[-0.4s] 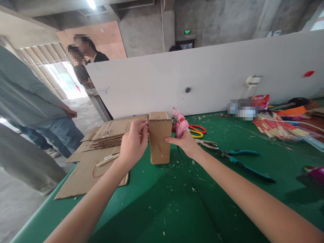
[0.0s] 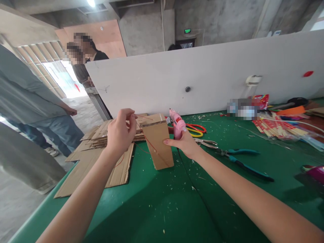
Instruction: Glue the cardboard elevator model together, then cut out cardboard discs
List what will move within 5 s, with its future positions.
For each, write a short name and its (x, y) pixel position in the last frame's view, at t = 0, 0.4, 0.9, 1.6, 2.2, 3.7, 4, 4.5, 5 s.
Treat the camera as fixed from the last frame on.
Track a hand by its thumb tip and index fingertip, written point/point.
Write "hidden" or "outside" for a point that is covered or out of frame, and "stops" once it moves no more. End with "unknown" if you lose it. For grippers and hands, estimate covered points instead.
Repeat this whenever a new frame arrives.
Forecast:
cardboard elevator model: (158, 142) (164, 140) (168, 132) (179, 121) (167, 140) (159, 139) stops
pink hot glue gun: (177, 124) (183, 122) (189, 115) (205, 106) (185, 122) (182, 122) stops
left hand: (133, 119)/(134, 113) (136, 119)/(137, 115) (138, 137)/(138, 134) (132, 143)/(131, 144) (146, 135)/(140, 110) (156, 130)/(150, 139) (159, 130)/(153, 140) stops
right hand: (164, 142)/(168, 116) (169, 137)/(169, 121) (173, 128)/(173, 111) (184, 117)/(185, 107) (171, 135)/(170, 120) (174, 128)/(180, 137) (173, 128)/(181, 136) (173, 127)/(182, 134) (173, 126)/(185, 134)

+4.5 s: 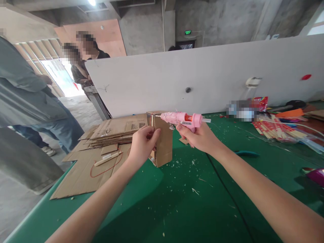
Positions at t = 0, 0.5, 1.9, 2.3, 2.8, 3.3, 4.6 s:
pink hot glue gun: (184, 121) (184, 121) (188, 119) (188, 119) (191, 119) (187, 121) (193, 118)
right hand: (175, 127)/(184, 135) (175, 126)/(187, 135) (180, 125)/(191, 134) (180, 126)/(193, 135) (182, 125)/(194, 133) (179, 128)/(185, 134) (184, 124)/(195, 133)

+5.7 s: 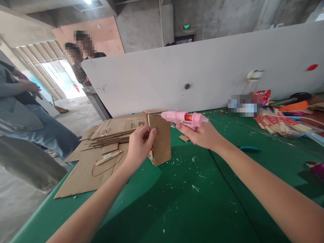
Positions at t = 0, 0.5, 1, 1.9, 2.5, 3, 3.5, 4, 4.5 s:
pink hot glue gun: (184, 119) (186, 118) (189, 116) (189, 116) (183, 119) (192, 113) (176, 131) (175, 135) (176, 131)
left hand: (154, 130)/(149, 140) (153, 131)/(147, 140) (152, 130)/(147, 140) (151, 130)/(145, 140) (153, 131)/(148, 141) (152, 131)/(149, 138) (154, 134)/(153, 140) (152, 135)/(149, 133) (152, 134)/(145, 129)
right hand: (176, 126)/(187, 133) (178, 125)/(187, 131) (181, 122)/(191, 130) (180, 122)/(192, 129) (174, 128)/(177, 129) (184, 120)/(183, 124) (174, 135)/(177, 135) (176, 137)/(183, 146) (179, 138)/(180, 133)

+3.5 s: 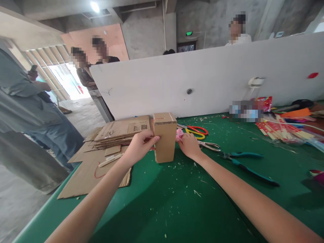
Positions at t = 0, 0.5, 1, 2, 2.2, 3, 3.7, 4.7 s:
pink hot glue gun: (179, 134) (178, 138) (180, 135) (185, 125) (181, 132) (187, 147) stops
left hand: (160, 137)/(158, 142) (157, 138)/(154, 136) (157, 137)/(150, 132) (157, 137)/(152, 133) (158, 137)/(152, 134) (158, 140)/(149, 116) (158, 139)/(150, 118) (157, 139)/(153, 129)
right hand: (177, 138)/(179, 138) (179, 141)/(186, 150) (182, 141)/(183, 136) (182, 131)/(184, 129) (179, 136)/(181, 133) (176, 130)/(170, 116) (172, 128)/(173, 104) (166, 134)/(161, 123)

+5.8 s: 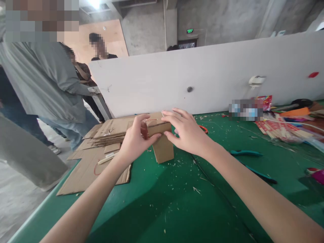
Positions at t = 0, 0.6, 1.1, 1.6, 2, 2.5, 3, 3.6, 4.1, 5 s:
cardboard elevator model: (161, 140) (165, 142) (166, 141) (168, 147) (167, 148) (164, 149) (164, 149) (159, 150) (154, 151) (151, 154)
left hand: (158, 135)/(149, 118) (154, 132)/(156, 113) (158, 135)/(161, 123) (158, 139)/(155, 127) (157, 142)/(157, 129) (154, 141)/(153, 130) (157, 143)/(152, 130) (157, 139)/(147, 125) (150, 137)/(149, 120) (142, 141)/(150, 123)
right hand: (168, 131)/(162, 121) (174, 137)/(162, 124) (172, 130)/(174, 103) (167, 135)/(168, 110) (170, 138)/(165, 117) (171, 136)/(163, 120) (171, 134)/(161, 126) (164, 138)/(159, 119) (161, 140)/(154, 119) (161, 136)/(160, 126)

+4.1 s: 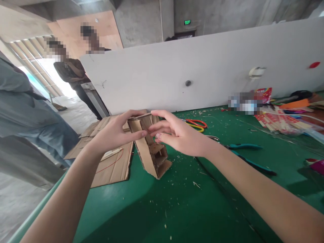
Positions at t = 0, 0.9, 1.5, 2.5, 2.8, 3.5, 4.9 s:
cardboard elevator model: (151, 147) (148, 150) (153, 180) (154, 154) (153, 154) (153, 155) (150, 155)
pink hot glue gun: (178, 129) (178, 129) (178, 129) (178, 129) (178, 129) (178, 129) (179, 122)
left hand: (146, 132)/(145, 114) (138, 137)/(145, 118) (139, 146)/(156, 127) (141, 131)/(146, 126) (142, 131)/(146, 124) (141, 132)/(146, 124) (137, 133)/(143, 123)
right hand: (158, 135)/(150, 114) (158, 131)/(157, 121) (165, 126)/(162, 127) (163, 174)/(155, 157) (160, 173)/(154, 162) (158, 178)/(152, 161) (184, 135)/(178, 129)

